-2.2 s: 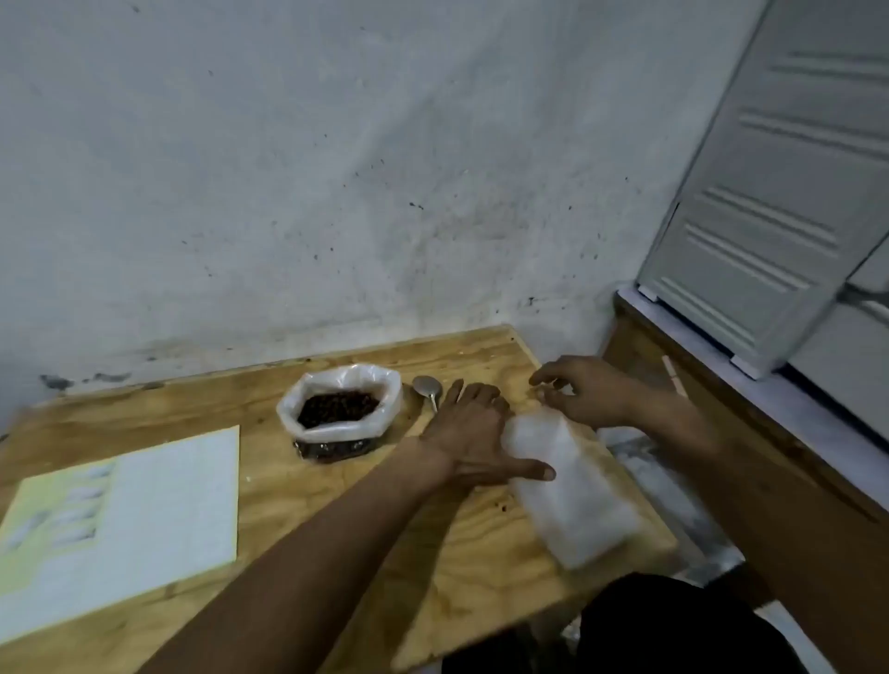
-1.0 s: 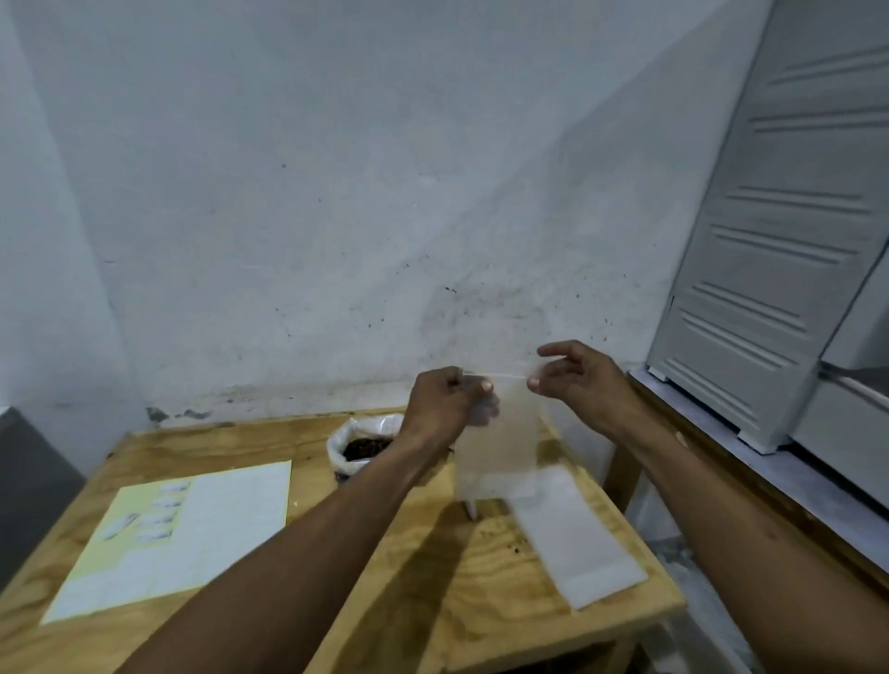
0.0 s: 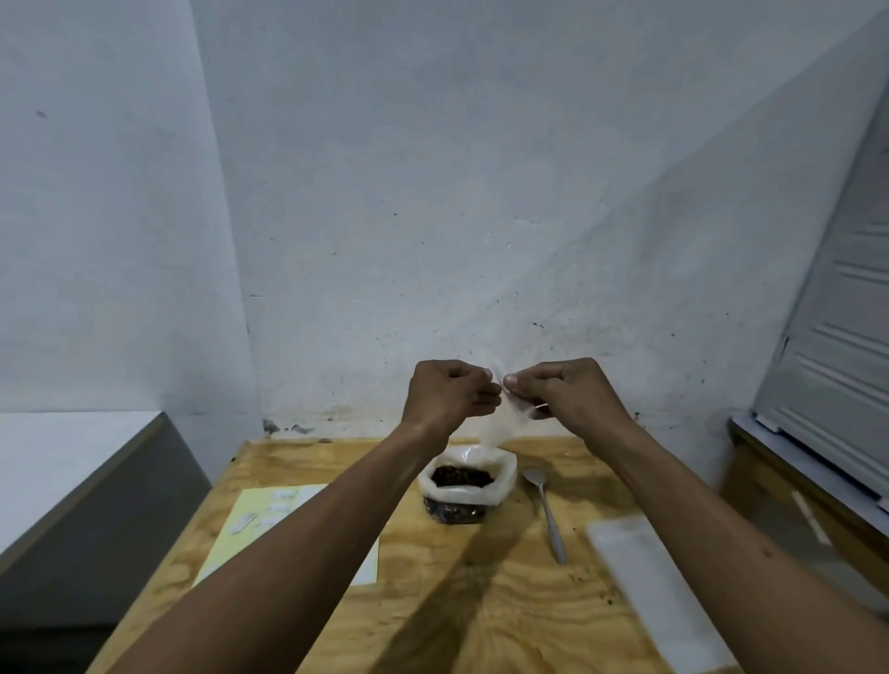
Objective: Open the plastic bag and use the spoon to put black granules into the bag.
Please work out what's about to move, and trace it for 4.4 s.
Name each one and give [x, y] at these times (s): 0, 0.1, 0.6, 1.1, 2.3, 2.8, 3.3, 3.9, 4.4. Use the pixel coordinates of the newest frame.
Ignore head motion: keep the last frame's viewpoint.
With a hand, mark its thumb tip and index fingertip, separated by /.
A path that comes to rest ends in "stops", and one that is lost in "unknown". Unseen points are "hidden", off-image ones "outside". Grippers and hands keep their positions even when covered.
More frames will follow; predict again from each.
clear plastic zip bag: [499, 414] [496, 415] [504, 399] [499, 430] [500, 416] [471, 449] [415, 446] [401, 467] [397, 481]
metal spoon: [547, 514] [547, 514] [547, 514] [547, 514] [547, 514] [547, 514] [551, 484] [502, 448] [505, 469]
left hand: [485, 374]/[490, 386] [488, 372]/[495, 387] [491, 381]/[494, 395] [483, 403]/[489, 415] [528, 469]/[501, 365] [497, 450]/[469, 396] [454, 448]/[420, 402] [437, 481]/[407, 427] [431, 499]/[404, 442]
right hand: [507, 379]/[506, 381] [505, 384]/[504, 384] [514, 385]/[509, 394] [513, 401]/[522, 389] [516, 413]/[523, 415] [540, 419]/[539, 425] [559, 485]/[577, 494] [523, 404]/[532, 433] [535, 445]/[531, 475]

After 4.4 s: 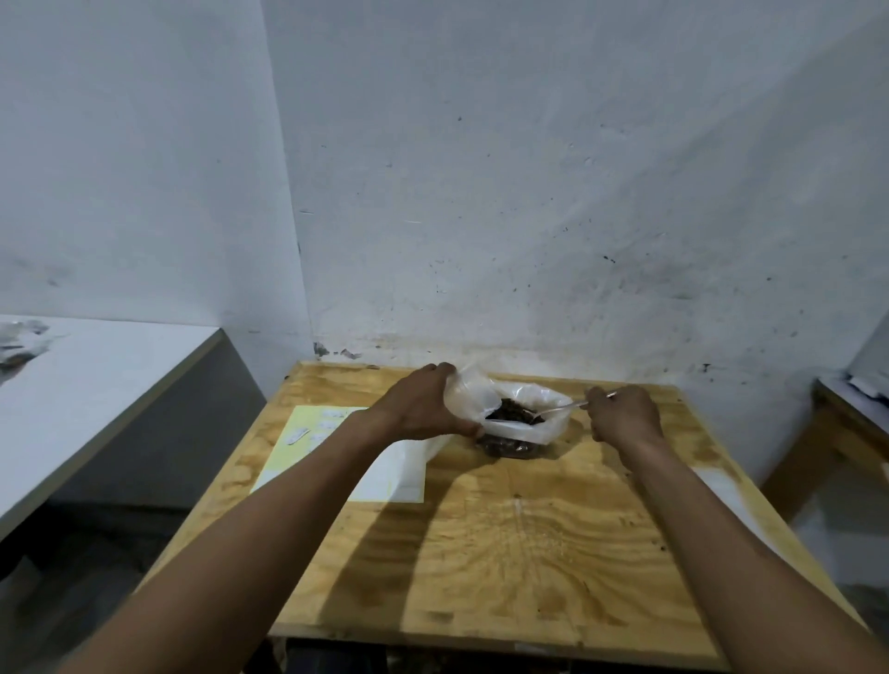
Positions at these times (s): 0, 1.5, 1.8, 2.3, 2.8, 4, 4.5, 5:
clear plastic zip bag: [447, 410] [446, 402] [442, 397] [448, 397] [450, 404] [450, 401] [451, 396] [486, 387]
metal spoon: [567, 407] [562, 406] [568, 375] [553, 336] [555, 414] [566, 360] [559, 412] [559, 412]
left hand: [482, 431]/[455, 373] [476, 418]/[454, 357] [471, 411]/[452, 351] [478, 411]/[457, 351] [485, 419]/[460, 362] [478, 413]/[454, 355] [489, 395]/[453, 344] [468, 315]/[464, 337]
right hand: [595, 387]/[587, 418] [589, 392]/[581, 423] [606, 353]/[595, 382] [584, 300]/[588, 338] [584, 396]/[578, 428] [594, 324]/[595, 355] [562, 380]/[598, 365] [496, 381]/[496, 363]

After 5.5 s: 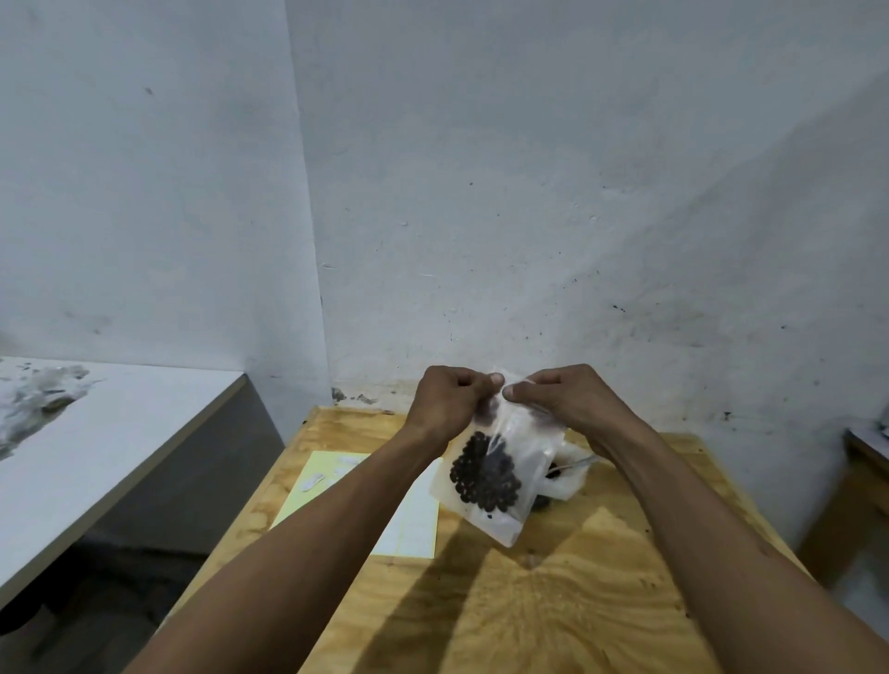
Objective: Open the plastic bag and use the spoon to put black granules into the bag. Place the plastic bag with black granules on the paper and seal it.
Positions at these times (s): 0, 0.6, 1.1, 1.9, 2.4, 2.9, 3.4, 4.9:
clear plastic zip bag: [497, 459] [453, 433] [417, 428] [384, 443] stops
clear plastic zip bag: hidden hidden hidden hidden hidden hidden [772, 619] [531, 449]
left hand: [500, 376]/[495, 400] [445, 358]/[441, 380] [404, 419]/[394, 422] [369, 440]/[376, 424] [367, 433]/[371, 423] [511, 402]/[519, 386] [721, 587]/[680, 561] [523, 376]/[528, 380]
right hand: [503, 389]/[513, 401] [499, 379]/[507, 393] [428, 422]/[445, 420] [393, 439]/[392, 421] [394, 432]/[397, 412] [559, 384]/[555, 366] [735, 556]/[771, 556] [568, 385]/[564, 381]

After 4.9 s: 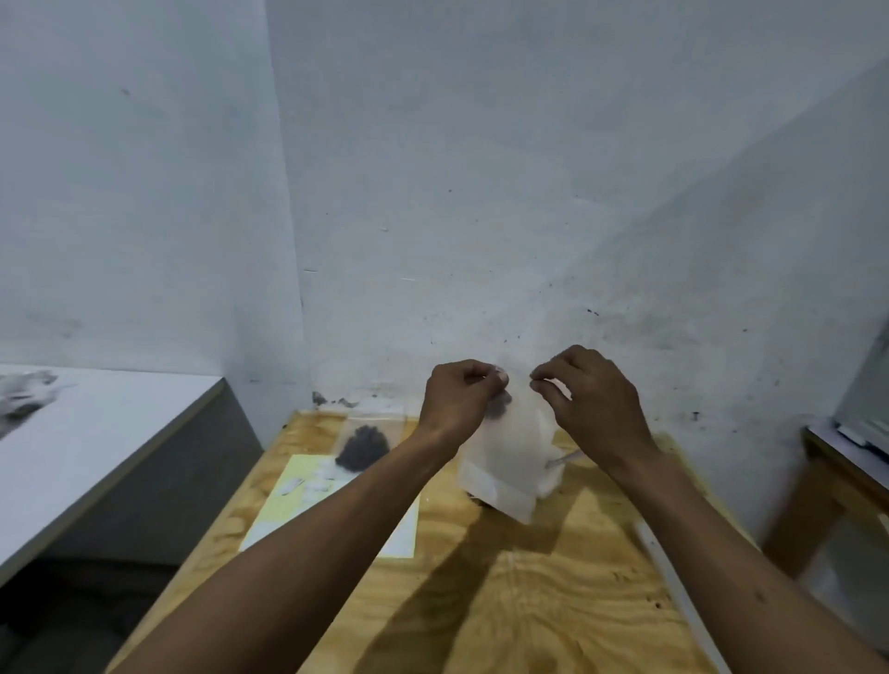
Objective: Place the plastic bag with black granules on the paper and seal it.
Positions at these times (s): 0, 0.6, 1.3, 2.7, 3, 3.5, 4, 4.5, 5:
clear plastic zip bag: [507, 447] [466, 447] [476, 439] [444, 453] [440, 458] [398, 443] [409, 451] [438, 452] [427, 453]
metal spoon: [565, 457] [565, 457] [565, 457] [543, 458] [550, 435] [486, 396] [523, 401] [538, 459] [531, 418]
left hand: [499, 377]/[503, 381] [477, 386]/[478, 363] [519, 453]/[497, 384] [485, 477]/[459, 419] [480, 464]/[452, 408] [440, 435]/[400, 398] [452, 437]/[412, 396] [484, 472]/[454, 412] [464, 454]/[437, 400]
right hand: [541, 386]/[538, 382] [497, 412]/[506, 413] [511, 409]/[494, 413] [567, 448]/[557, 466] [586, 420]/[578, 441] [520, 378]/[512, 401] [557, 376]/[550, 402] [563, 444]/[552, 467] [571, 404]/[561, 424]

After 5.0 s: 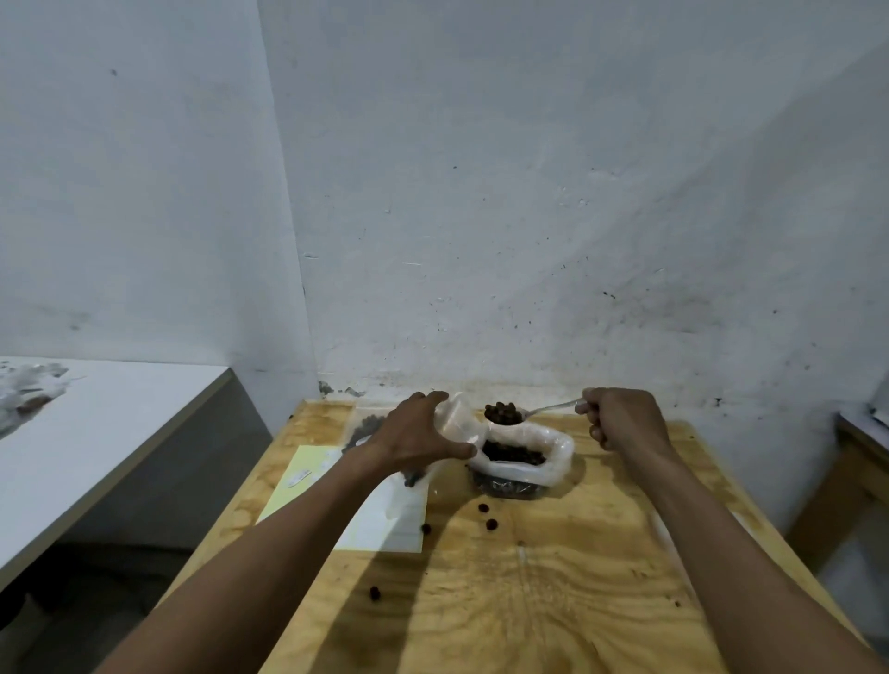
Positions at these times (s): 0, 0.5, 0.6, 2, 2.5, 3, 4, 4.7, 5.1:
clear plastic zip bag: [436, 445] [439, 444] [440, 440] [443, 433] [444, 433] [476, 411] [472, 445] [416, 417] [394, 404]
metal spoon: [545, 409] [533, 386] [550, 397] [528, 383] [563, 439] [561, 445] [557, 456] stops
left hand: [474, 446]/[446, 389] [479, 447]/[451, 392] [479, 445]/[448, 390] [486, 436]/[450, 380] [480, 384]/[424, 368] [462, 334]/[450, 354] [446, 365]/[449, 380] [390, 347]/[391, 364] [366, 404]/[362, 400]
right hand: [587, 393]/[577, 414] [566, 356]/[561, 384] [578, 367]/[576, 397] [565, 359]/[553, 385] [581, 407]/[591, 448] [475, 417]/[479, 424] [457, 369]/[461, 370] [435, 356]/[455, 376] [390, 405]/[409, 407]

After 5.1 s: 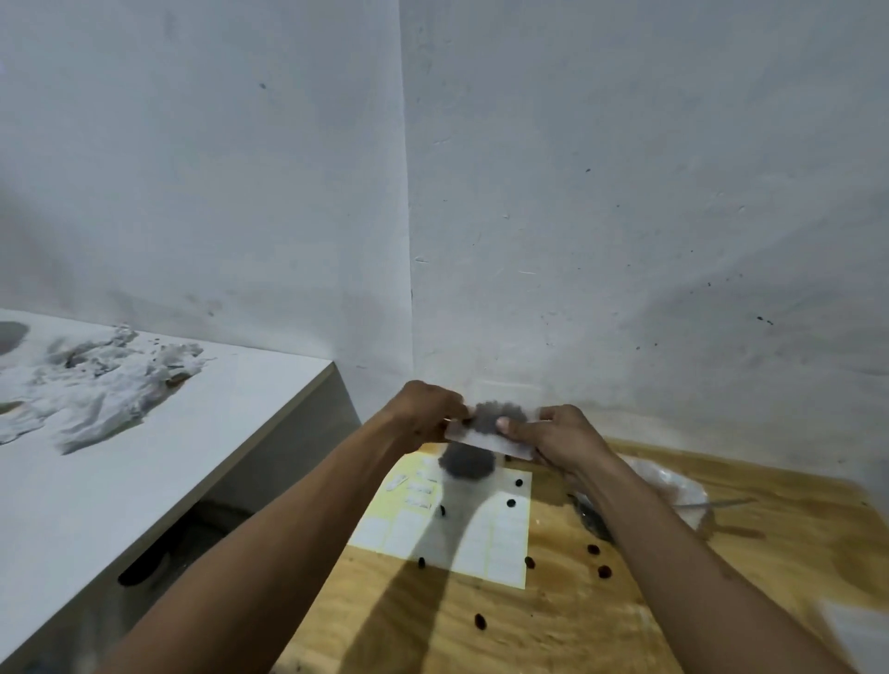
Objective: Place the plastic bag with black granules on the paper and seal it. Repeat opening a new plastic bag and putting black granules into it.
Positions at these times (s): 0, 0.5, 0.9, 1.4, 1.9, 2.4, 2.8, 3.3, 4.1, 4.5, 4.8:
clear plastic zip bag: [496, 420] [469, 443] [466, 446] [457, 441] stops
clear plastic zip bag: hidden hidden hidden hidden outside outside [717, 465] [698, 473] [646, 439] [632, 448] [630, 452]
left hand: [472, 418]/[466, 413] [448, 441]/[435, 449] [443, 440]/[433, 438] [623, 423]/[609, 406] outside/[851, 651] [862, 557]/[837, 548] [732, 417]/[735, 415] [677, 401]/[671, 443] [679, 500]/[652, 366] [659, 493]/[633, 394] [663, 496]/[640, 410]
right hand: [498, 423]/[515, 426] [473, 447]/[492, 457] [481, 446]/[495, 458] [703, 433]/[725, 432] outside outside [800, 400]/[778, 435] [680, 381]/[672, 417] [683, 437]/[681, 454] [669, 431]/[670, 430] [654, 458]/[688, 478]

